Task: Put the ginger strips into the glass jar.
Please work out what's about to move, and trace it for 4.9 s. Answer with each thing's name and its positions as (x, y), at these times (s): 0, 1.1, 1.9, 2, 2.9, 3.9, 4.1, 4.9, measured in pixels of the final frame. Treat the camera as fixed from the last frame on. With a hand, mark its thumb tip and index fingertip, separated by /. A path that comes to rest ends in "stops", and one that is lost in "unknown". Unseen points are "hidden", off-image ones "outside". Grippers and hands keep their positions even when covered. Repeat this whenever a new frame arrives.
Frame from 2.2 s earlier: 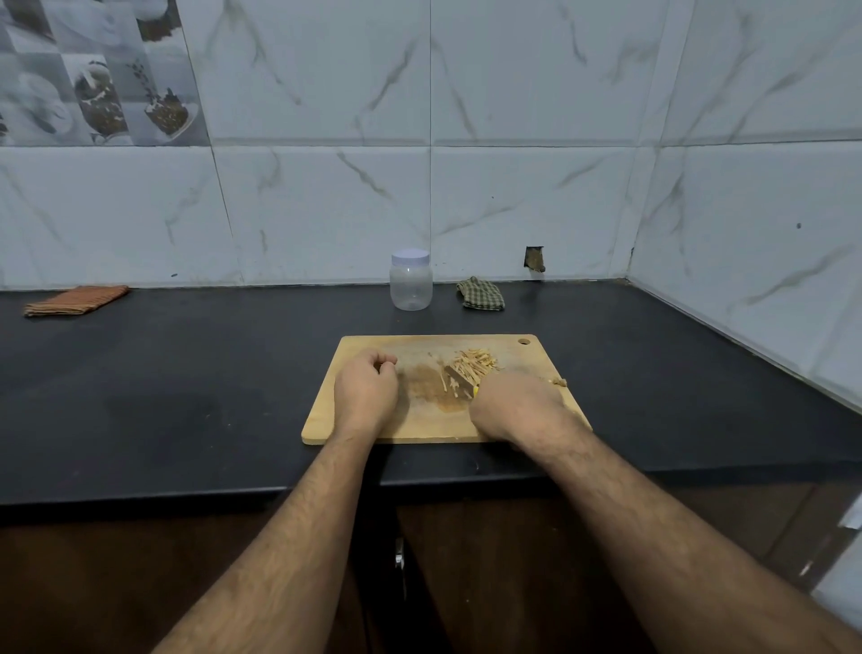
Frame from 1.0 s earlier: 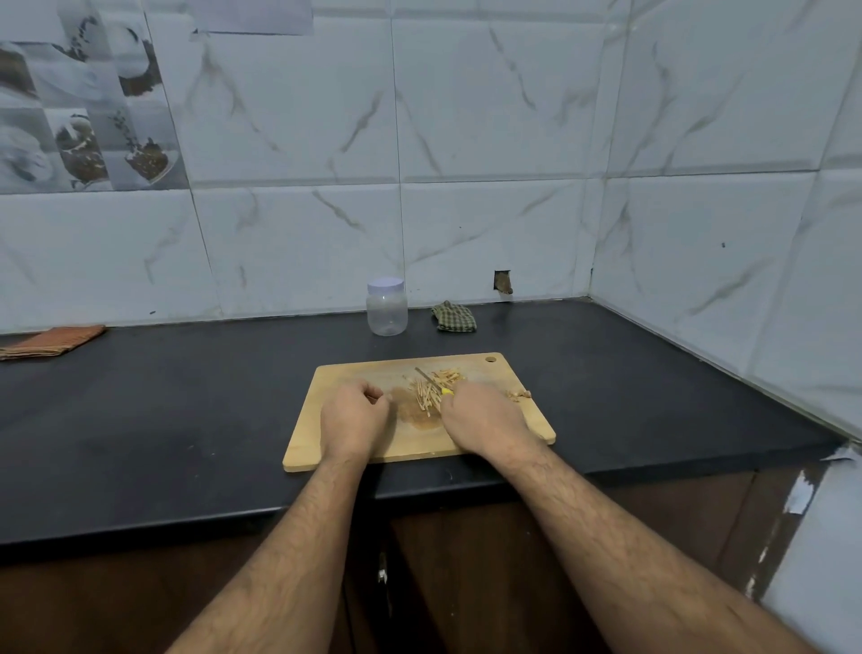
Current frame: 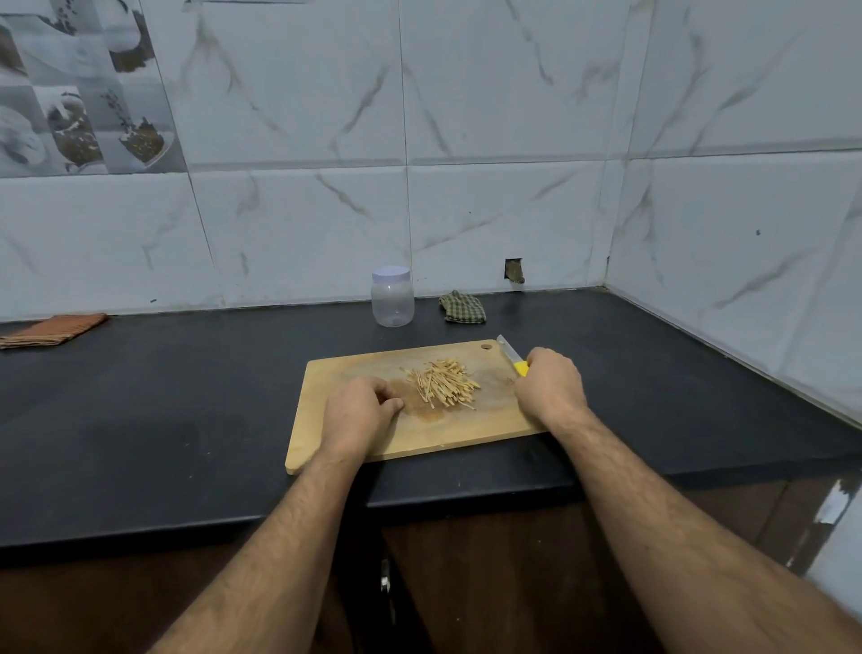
yellow-handled knife: (520, 365) (463, 393) (522, 362) (512, 369) hidden hidden hidden (505, 391)
clear jar: (392, 301) (392, 301) (392, 301) (392, 301) (392, 301) (391, 300) (392, 304) (361, 396)
lavender jar lid: (391, 272) (391, 272) (391, 272) (391, 272) (391, 272) (388, 271) (391, 269) (363, 345)
left hand: (399, 396)/(398, 405) (425, 377)/(435, 360) (420, 376)/(416, 370) (419, 374)/(415, 369) (375, 344)/(382, 341) (360, 256)/(392, 283) (347, 262)/(377, 283) (366, 325)/(369, 317)
right hand: (530, 380)/(525, 373) (480, 400)/(462, 378) (529, 377)/(530, 376) (523, 383)/(521, 384) (444, 330)/(454, 332) (397, 244)/(402, 280) (381, 281)/(406, 285) (329, 400)/(370, 353)

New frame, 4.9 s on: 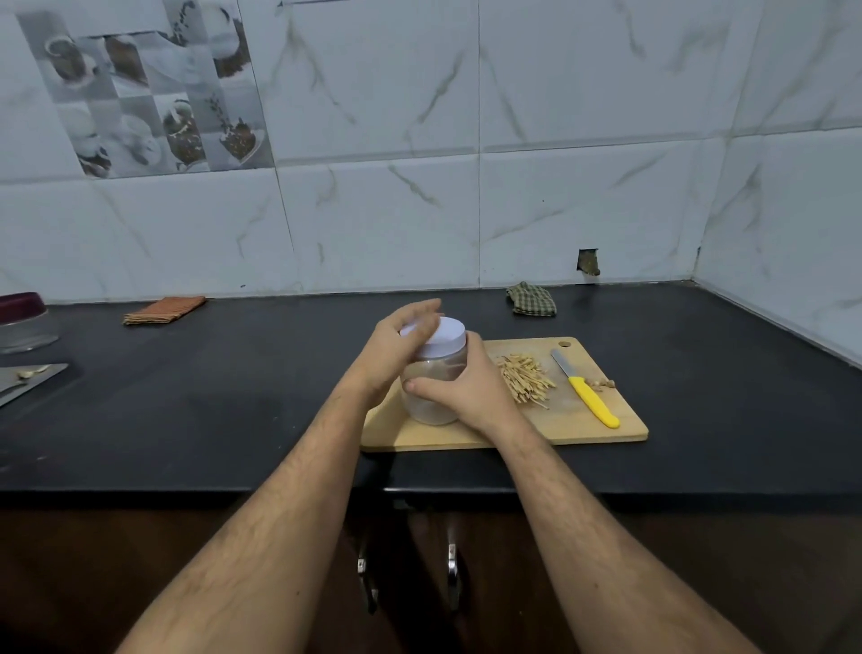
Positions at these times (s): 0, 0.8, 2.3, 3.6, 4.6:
clear jar: (434, 384) (435, 383) (432, 381) (432, 366) (435, 368)
lavender jar lid: (438, 334) (434, 335) (431, 335) (390, 346) (381, 355)
left hand: (443, 315)/(443, 307) (455, 340)/(439, 311) (423, 356)/(398, 291) (384, 348)/(387, 359) (465, 379)/(408, 339)
right hand: (405, 386)/(443, 342) (407, 388)/(445, 346) (396, 383)/(452, 340) (400, 386)/(450, 337) (532, 352)/(513, 345)

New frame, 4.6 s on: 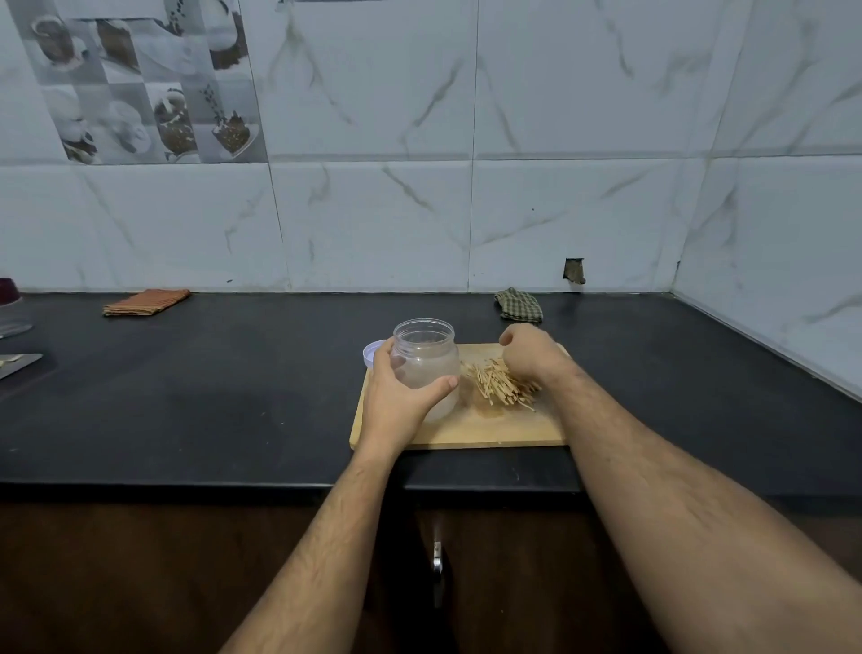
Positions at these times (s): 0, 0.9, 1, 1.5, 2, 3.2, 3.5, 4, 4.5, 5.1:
clear jar: (427, 367) (427, 365) (426, 364) (426, 364) (426, 364) (428, 367) (426, 366) (426, 364) (427, 367) (346, 350)
large bunch of ginger strips: (502, 384) (500, 388) (499, 388) (491, 350) (473, 292) (409, 323) (426, 384) (425, 385) (440, 405) (357, 386)
left hand: (456, 379)/(400, 338) (456, 375)/(397, 336) (455, 376)/(397, 335) (455, 375)/(397, 335) (455, 374)/(399, 336) (459, 377)/(400, 334) (456, 376)/(397, 334) (456, 376)/(397, 335) (453, 380)/(398, 337) (376, 360)/(324, 327)
right hand: (520, 355)/(502, 348) (486, 385)/(494, 374) (491, 380)/(495, 371) (487, 346)/(485, 339) (468, 297)/(467, 288) (415, 332)/(417, 326) (432, 306)/(416, 311) (439, 304)/(421, 312) (485, 357)/(471, 356) (465, 375)/(454, 379)

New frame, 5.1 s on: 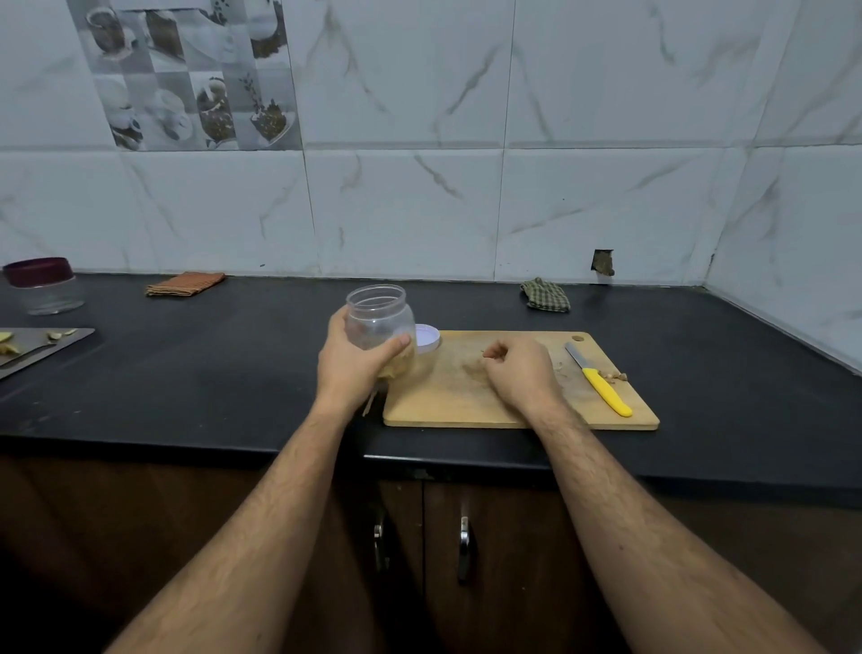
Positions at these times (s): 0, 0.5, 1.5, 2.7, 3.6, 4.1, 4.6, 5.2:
clear jar: (381, 330) (320, 339) (427, 326) (452, 336) stops
large bunch of ginger strips: (393, 363) (336, 370) (438, 359) (465, 370) (469, 372) hidden hidden hidden
thin ginger strip: (369, 403) (369, 402) (460, 271) hidden hidden hidden hidden hidden
small bunch of ginger strips: (524, 367) (524, 367) (524, 367) (524, 367) (524, 367) (524, 367) (532, 377) (532, 383)
left hand: (410, 340)/(360, 308) (347, 343)/(296, 315) (452, 337)/(404, 299) (478, 343)/(427, 308) stops
right hand: (494, 359)/(484, 362) (378, 382)/(390, 390) (463, 272)/(468, 280) (501, 354)/(499, 368) (497, 364)/(501, 373) (564, 356)/(554, 363) (559, 358)/(548, 364) (526, 378)/(530, 368)

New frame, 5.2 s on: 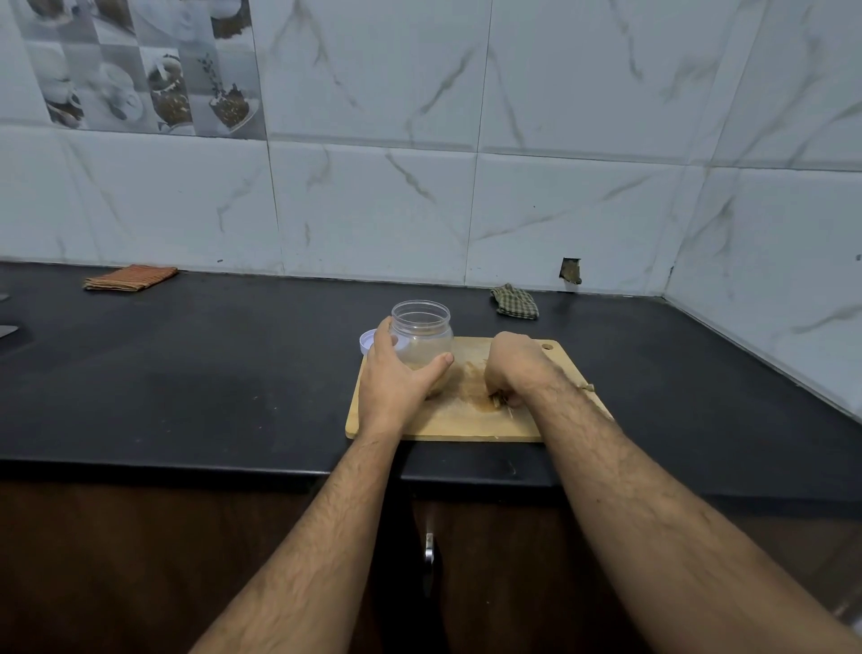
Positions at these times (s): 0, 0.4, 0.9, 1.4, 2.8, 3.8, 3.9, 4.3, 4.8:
small bunch of ginger strips: (502, 399) (500, 398) (478, 310) (420, 300) hidden hidden hidden hidden hidden
right hand: (495, 387)/(500, 378) (498, 384)/(500, 375) (484, 311)/(481, 313) (431, 296)/(425, 303) (507, 399)/(510, 402) (491, 348)/(489, 352) (496, 392)/(503, 391) (500, 390)/(500, 387) (455, 299)/(459, 302)

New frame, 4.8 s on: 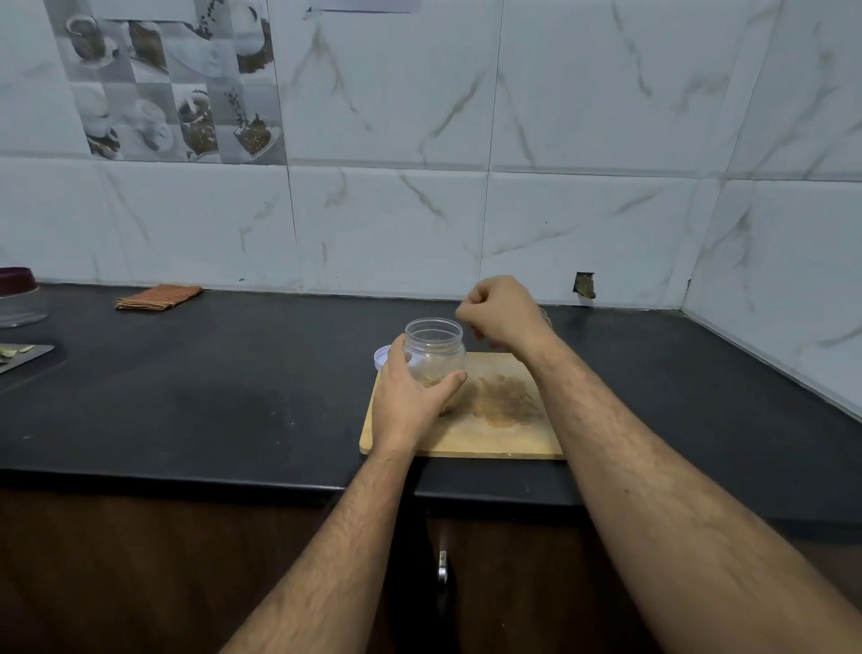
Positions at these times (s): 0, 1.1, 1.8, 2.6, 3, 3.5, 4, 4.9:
clear jar: (436, 364) (337, 358) (452, 362) (457, 374) stops
lavender jar lid: (382, 357) (393, 358) (488, 288) (460, 330) (455, 331) (459, 339) (458, 338) (454, 331)
large bunch of ginger strips: hidden (355, 389) (463, 396) (458, 403) stops
left hand: (461, 370)/(409, 333) (362, 359)/(310, 333) (481, 373)/(432, 332) (459, 393)/(443, 340) (464, 392)/(446, 342) (466, 387)/(446, 340) (467, 388)/(448, 342) (464, 388)/(443, 335)
right hand: (467, 316)/(470, 319) (422, 368)/(403, 360) (503, 253)/(506, 303) (446, 302)/(470, 302) (460, 350)/(430, 317) (420, 332)/(477, 328) (425, 330)/(456, 298) (433, 339)/(453, 284)

